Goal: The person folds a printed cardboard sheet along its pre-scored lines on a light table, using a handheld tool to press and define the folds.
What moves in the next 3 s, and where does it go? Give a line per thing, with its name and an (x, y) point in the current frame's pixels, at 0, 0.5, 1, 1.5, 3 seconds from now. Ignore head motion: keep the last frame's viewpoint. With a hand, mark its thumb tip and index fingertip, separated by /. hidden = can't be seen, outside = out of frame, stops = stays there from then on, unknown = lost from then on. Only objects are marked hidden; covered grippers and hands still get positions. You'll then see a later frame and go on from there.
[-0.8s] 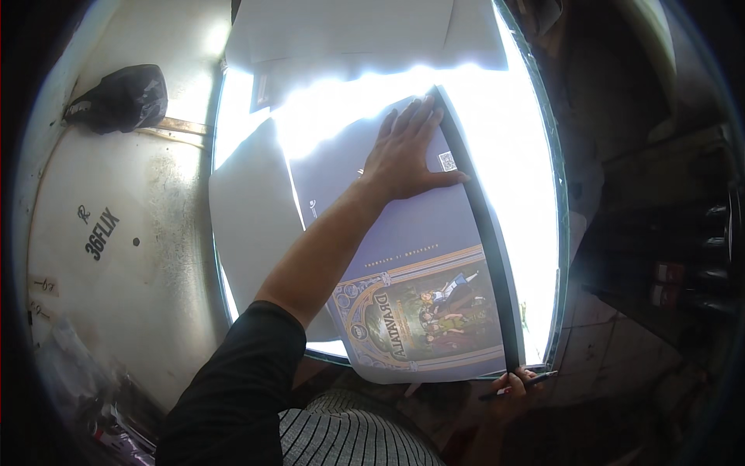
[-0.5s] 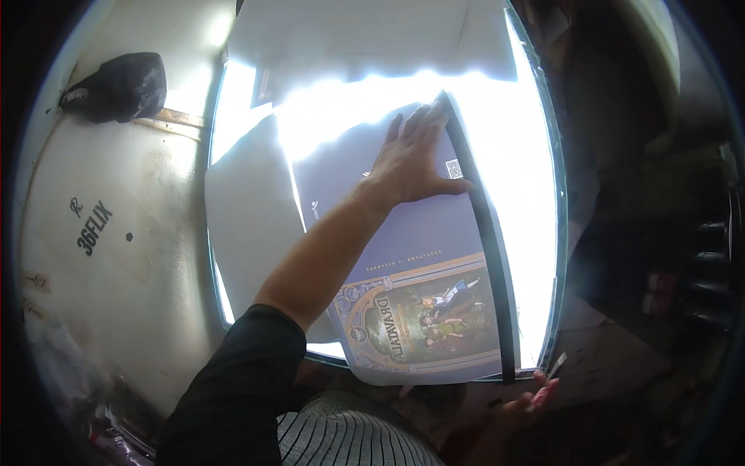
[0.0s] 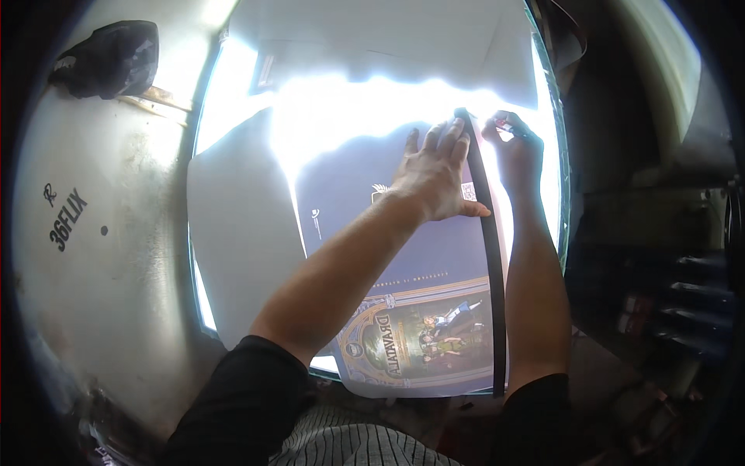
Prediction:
blue printed cardboard sheet: (398, 270) (398, 270) (398, 270) (398, 270) (485, 271)
long dark metal ruler: (492, 245) (485, 258) (476, 268) (492, 268) (490, 277)
pen-shaped scoring tool: (504, 130) (532, 271) (542, 409) (534, 343) (527, 394)
left hand: (486, 209)/(461, 128) (470, 200)/(449, 120) (460, 192)/(439, 118) (302, 271)/(279, 235) (443, 274)/(454, 230)
right hand: (486, 117)/(493, 112) (508, 258)/(512, 248) (519, 398)/(538, 387) (501, 341)/(540, 323) (508, 388)/(523, 379)

